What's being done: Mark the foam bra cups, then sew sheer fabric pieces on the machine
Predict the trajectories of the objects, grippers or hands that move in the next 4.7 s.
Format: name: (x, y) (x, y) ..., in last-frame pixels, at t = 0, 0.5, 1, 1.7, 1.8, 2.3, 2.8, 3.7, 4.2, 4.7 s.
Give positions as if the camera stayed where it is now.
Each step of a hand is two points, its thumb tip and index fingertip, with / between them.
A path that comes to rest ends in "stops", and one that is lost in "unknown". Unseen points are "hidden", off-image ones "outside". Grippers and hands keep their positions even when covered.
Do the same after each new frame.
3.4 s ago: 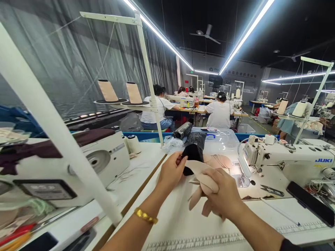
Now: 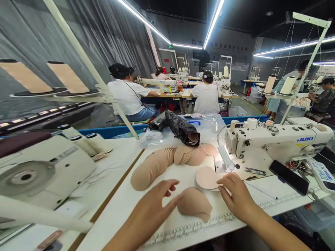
small stack of beige foam bra cups: (194, 204) (197, 198) (218, 226) (218, 228) (217, 228) (218, 231) (215, 210) (213, 222) (202, 215) (165, 155)
white marking pen: (261, 190) (261, 190) (248, 229) (254, 199) (254, 198) (253, 197) (246, 226) (249, 197) (254, 197) (257, 194)
left hand: (181, 191)/(178, 183) (196, 202)/(190, 203) (219, 225)/(218, 210) (227, 221)/(217, 216) (227, 223)/(216, 216) (231, 235)/(219, 220) (207, 210)/(217, 199) (223, 225)/(214, 198) (204, 213)/(199, 193) (175, 162)/(171, 151)
right hand: (223, 187)/(217, 188) (263, 192)/(255, 189) (233, 226)/(234, 215) (250, 193)/(247, 206) (249, 194)/(245, 206) (241, 202)/(236, 206) (233, 222)/(236, 211) (243, 193)/(239, 208) (245, 196)/(245, 212) (245, 192)/(240, 194)

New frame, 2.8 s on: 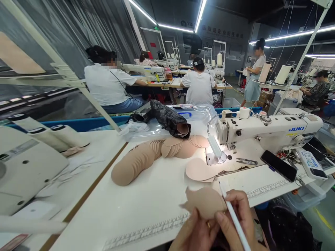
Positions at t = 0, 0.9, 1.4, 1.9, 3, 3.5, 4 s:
black plastic bag: (169, 119) (169, 119) (169, 119) (169, 119) (161, 111) hidden hidden
small stack of beige foam bra cups: (204, 202) (201, 214) (190, 207) (148, 148) hidden hidden hidden
white marking pen: (233, 216) (238, 188) (243, 188) (246, 184) hidden (243, 168) (245, 161)
left hand: (194, 203)/(206, 191) (210, 217)/(203, 190) (189, 207)/(186, 186) (159, 155)/(155, 143) (177, 111)/(174, 106) unknown
right hand: (221, 214)/(225, 202) (232, 184)/(228, 199) (234, 188)/(233, 203) (235, 182)/(230, 185) unknown

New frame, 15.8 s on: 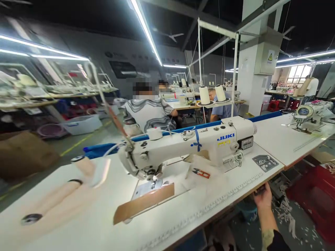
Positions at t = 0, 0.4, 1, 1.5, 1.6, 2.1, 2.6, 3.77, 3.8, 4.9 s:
orange-handled thread snips: (201, 173) (201, 173) (197, 174) (199, 175) (199, 175) (197, 178) (206, 173) (181, 175) stops
sheer pale fabric piece: (157, 206) (157, 206) (157, 206) (157, 206) (157, 206) (147, 216) (145, 209) (126, 219) (127, 220) (142, 216)
right hand: (260, 175)/(257, 175) (254, 176)/(253, 171) (203, 177)/(204, 175) (196, 177)/(199, 171) (185, 186)/(188, 181) (159, 201)/(157, 204) (203, 174)/(207, 171) (143, 210)/(144, 205) (137, 215)/(139, 210) (140, 204)/(143, 202)

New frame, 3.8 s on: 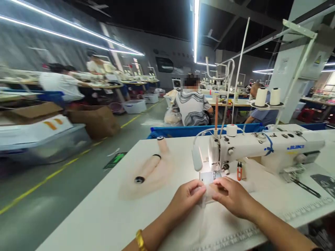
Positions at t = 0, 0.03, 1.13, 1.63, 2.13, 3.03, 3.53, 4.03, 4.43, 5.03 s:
sheer pale fabric piece: (206, 197) (207, 198) (218, 199) (215, 198) (215, 198) (214, 198) (216, 198) (219, 203) (219, 198) (219, 195)
left hand: (207, 188)/(204, 196) (207, 189)/(204, 197) (216, 186)/(213, 197) (214, 187)/(210, 195) (213, 187)/(209, 194) (214, 186)/(209, 192) (216, 188)/(213, 197) (214, 188)/(215, 196) (212, 189)/(217, 192) (212, 191)/(217, 187)
right hand: (217, 194)/(217, 189) (214, 197)/(214, 192) (214, 188)/(214, 186) (215, 188)/(215, 191) (216, 187)/(216, 192) (217, 188)/(218, 192) (218, 188)/(219, 192) (220, 186)/(218, 188) (221, 187)/(219, 192) (224, 184)/(219, 187)

